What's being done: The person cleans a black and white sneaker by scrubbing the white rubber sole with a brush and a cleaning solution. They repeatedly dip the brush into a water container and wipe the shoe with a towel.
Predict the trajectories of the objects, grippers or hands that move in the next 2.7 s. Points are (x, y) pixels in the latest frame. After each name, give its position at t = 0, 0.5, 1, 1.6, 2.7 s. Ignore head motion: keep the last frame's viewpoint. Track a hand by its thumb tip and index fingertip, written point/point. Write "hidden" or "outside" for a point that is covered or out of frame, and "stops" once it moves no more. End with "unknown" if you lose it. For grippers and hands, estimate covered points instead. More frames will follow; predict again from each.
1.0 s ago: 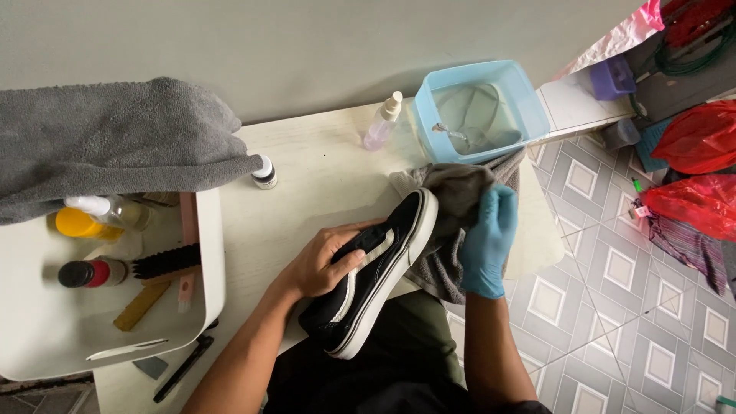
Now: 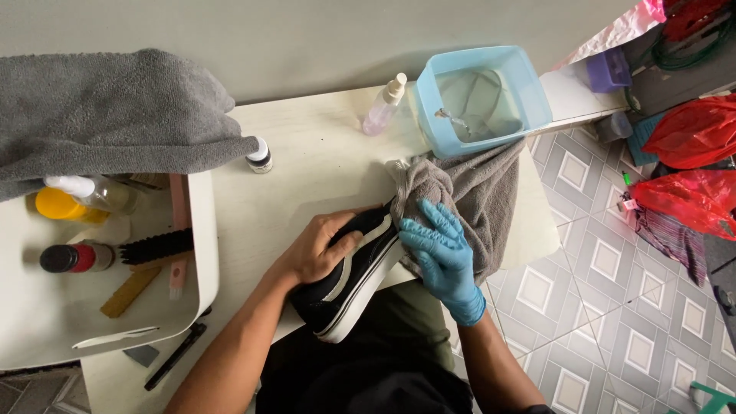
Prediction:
black and white sneaker: (357, 267) (368, 263) (371, 264) (357, 269) (359, 265)
light brownish-gray towel: (460, 195) (467, 210) (487, 201) (459, 184) (463, 214)
left hand: (362, 234)/(365, 247) (368, 237)/(372, 248) (363, 241)/(368, 254) (358, 239)/(358, 255) (356, 237)/(345, 253)
right hand: (417, 251)/(401, 237) (533, 201)/(520, 201) (538, 198)/(576, 186) (424, 223)/(407, 218) (510, 250)/(513, 232)

